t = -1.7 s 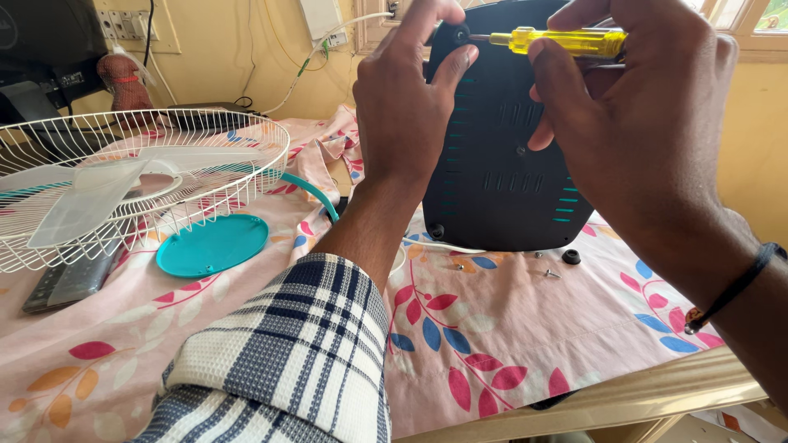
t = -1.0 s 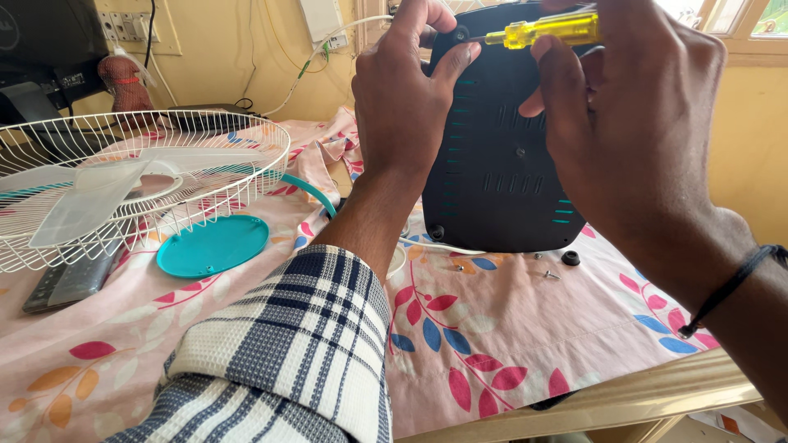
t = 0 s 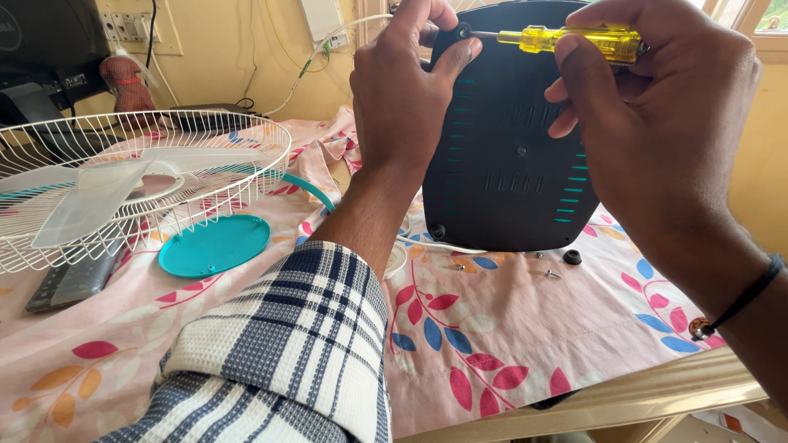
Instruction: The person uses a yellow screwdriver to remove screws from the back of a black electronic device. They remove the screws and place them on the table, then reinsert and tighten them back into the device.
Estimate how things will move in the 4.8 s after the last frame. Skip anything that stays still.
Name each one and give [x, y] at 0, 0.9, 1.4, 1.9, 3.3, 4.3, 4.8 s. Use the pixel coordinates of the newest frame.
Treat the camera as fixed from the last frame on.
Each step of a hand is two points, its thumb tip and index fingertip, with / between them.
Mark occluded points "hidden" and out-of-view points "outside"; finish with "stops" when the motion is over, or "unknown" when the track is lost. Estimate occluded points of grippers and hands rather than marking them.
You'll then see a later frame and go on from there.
yellow screwdriver: [560, 42] [542, 32] [522, 40] [533, 35] [553, 44] [554, 43] [549, 39]
right hand: [569, 40]/[568, 35] [554, 51]/[560, 30] [565, 56]/[541, 50] [563, 65]/[570, 38] [574, 52]/[601, 42] [569, 45]/[603, 29] [569, 56]/[598, 38]

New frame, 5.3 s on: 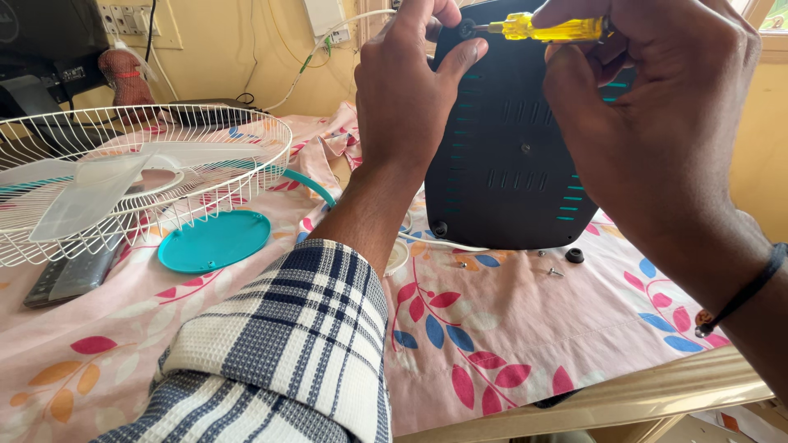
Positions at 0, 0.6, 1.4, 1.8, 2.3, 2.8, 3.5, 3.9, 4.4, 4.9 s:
yellow screwdriver: [542, 27] [535, 23] [574, 13] [568, 23] [562, 24] [559, 27] [543, 24] [537, 19] [536, 27] [552, 29]
right hand: [589, 66]/[557, 46] [568, 28]/[575, 19] [617, 28]/[597, 27] [601, 31]/[594, 34] [598, 35]/[592, 30] [593, 41]/[588, 28] [581, 47]/[579, 31] [599, 57]/[571, 43] [587, 64]/[577, 43] [588, 45]/[588, 21]

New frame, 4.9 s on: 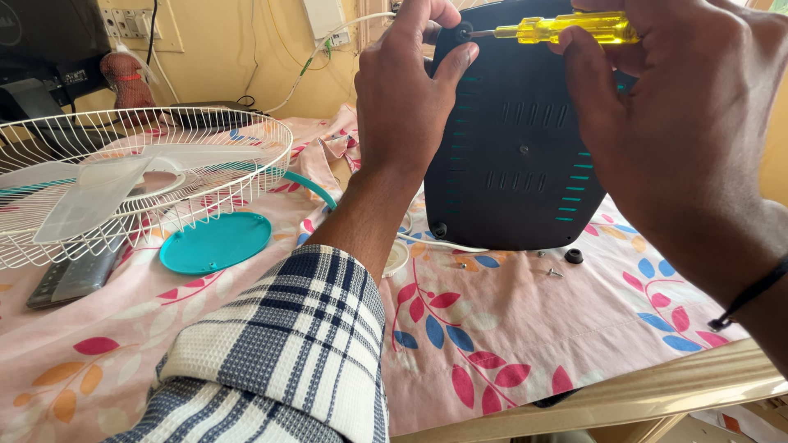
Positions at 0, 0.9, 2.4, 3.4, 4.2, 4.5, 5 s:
yellow screwdriver: [552, 30] [539, 54] [581, 227] [610, 258] [592, 260] stops
black rubber foot: [463, 32] [464, 31] hidden [486, 172] [535, 147] [552, 143] [589, 139]
small silver screw: [465, 33] [468, 32] hidden hidden [537, 151] hidden hidden
left hand: [474, 46]/[453, 17] [473, 44]/[452, 22] [455, 22]/[445, 1] [505, 176]/[484, 173] [536, 151]/[529, 133] [555, 151]/[550, 130] [578, 141]/[581, 136]
right hand: [588, 46]/[587, 21] [584, 79]/[562, 99] [602, 231]/[594, 224] [631, 265]/[628, 250] [571, 155]/[548, 152] [583, 153]/[560, 152] [607, 136]/[587, 144]

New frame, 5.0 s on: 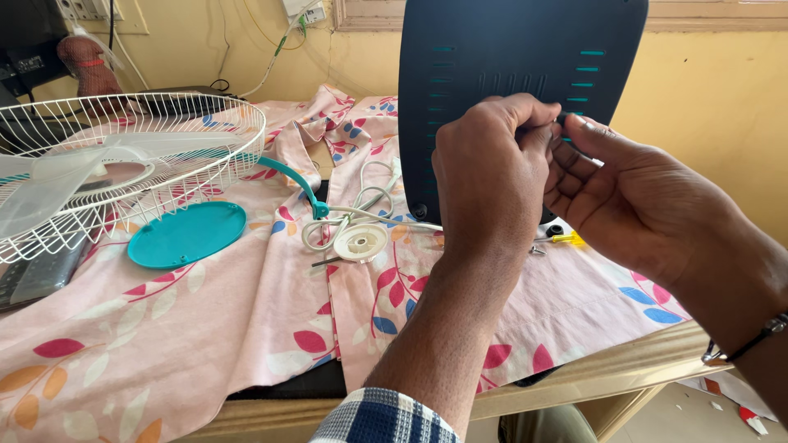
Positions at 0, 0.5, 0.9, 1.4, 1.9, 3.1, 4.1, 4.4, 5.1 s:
yellow screwdriver: [571, 239] [571, 239] [571, 239] [571, 239] [571, 239] [576, 231] [537, 208] [511, 205] [485, 204]
black fan base with teal vents: [510, 94] [510, 94] [510, 94] [510, 94] [510, 94] [510, 94] [495, 112] [498, 110] [472, 122]
black rubber foot: [563, 119] [554, 158] [509, 216] [485, 239] [479, 246] stops
small silver screw: [421, 210] hidden hidden hidden hidden hidden hidden [426, 188] [414, 172]
left hand: [550, 121]/[553, 116] [493, 142]/[491, 130] [456, 222]/[462, 213] [454, 250]/[463, 246] [443, 223]/[457, 211] [405, 153]/[370, 126] [436, 133]/[407, 146] [439, 126]/[454, 143] [419, 117]/[443, 135]
right hand: [579, 115]/[560, 124] [575, 157]/[554, 153] [518, 224]/[513, 211] [502, 244]/[498, 231] [501, 248]/[497, 232] [605, 243]/[601, 224] [571, 218]/[561, 196] [546, 208]/[537, 193] [515, 193]/[515, 178]

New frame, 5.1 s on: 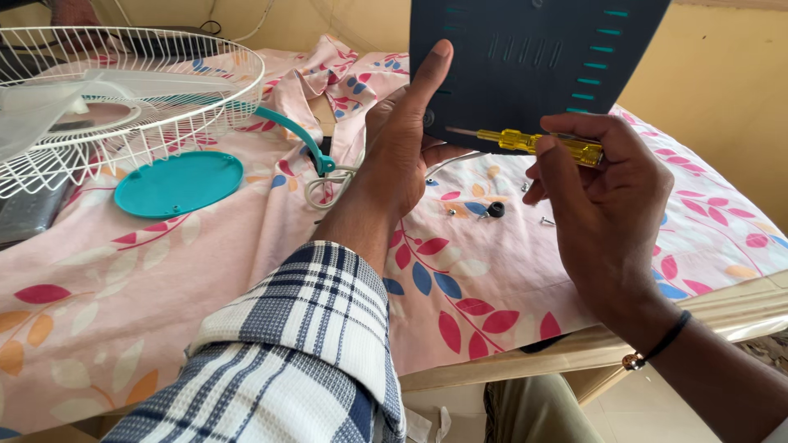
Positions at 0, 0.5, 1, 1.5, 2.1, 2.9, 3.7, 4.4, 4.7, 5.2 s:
yellow screwdriver: [527, 143] [511, 149] [507, 152] [505, 148] [492, 152] [469, 150] [513, 137] [513, 112] [518, 108] [514, 105]
black fan base with teal vents: [529, 31] [533, 37] [542, 36] [545, 29] [550, 39] [544, 45] [553, 39] [546, 39] stops
small silver screw: [428, 118] [432, 122] [435, 126] [436, 124] [444, 131] [440, 129] [447, 122] [437, 100] stops
left hand: [444, 47]/[463, 80] [449, 52]/[464, 78] [453, 54]/[460, 81] [455, 53]/[462, 81] [462, 57]/[465, 82] [456, 56]/[467, 84] [444, 77]/[457, 78] [419, 91]/[446, 57] stops
right hand: [544, 144]/[544, 129] [521, 160]/[526, 135] [510, 162]/[516, 140] [513, 156]/[514, 138] [480, 154]/[495, 139] [484, 171]/[481, 156] [516, 136]/[550, 114] [513, 109]/[519, 108] [530, 86]/[530, 105] [521, 76]/[527, 103]

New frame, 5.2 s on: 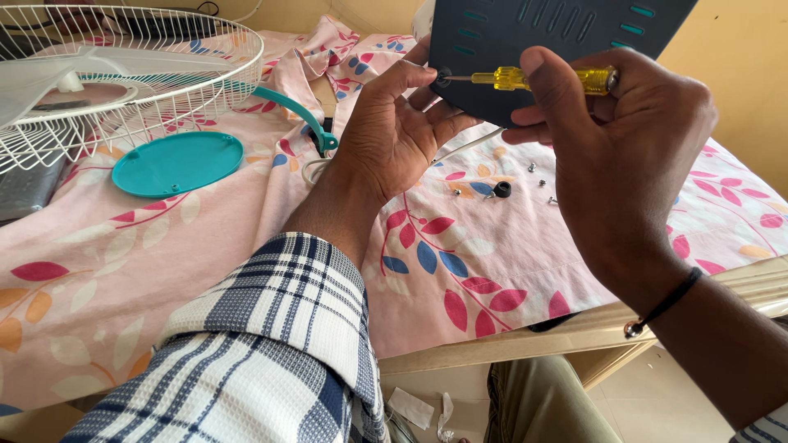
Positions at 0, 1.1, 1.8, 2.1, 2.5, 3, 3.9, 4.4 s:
yellow screwdriver: [524, 79] [503, 83] [495, 81] [510, 78] [503, 77] [495, 78] [489, 82] [512, 79]
black fan base with teal vents: [557, 18] [557, 9] [559, 7] [548, 1] [554, 1] stops
right hand: [531, 51]/[536, 82] [494, 96]/[504, 82] [504, 84]/[507, 69] [500, 79]/[535, 46] [521, 78]/[525, 73] [517, 80]/[521, 68] [513, 101]/[498, 99] [520, 75]/[558, 61]

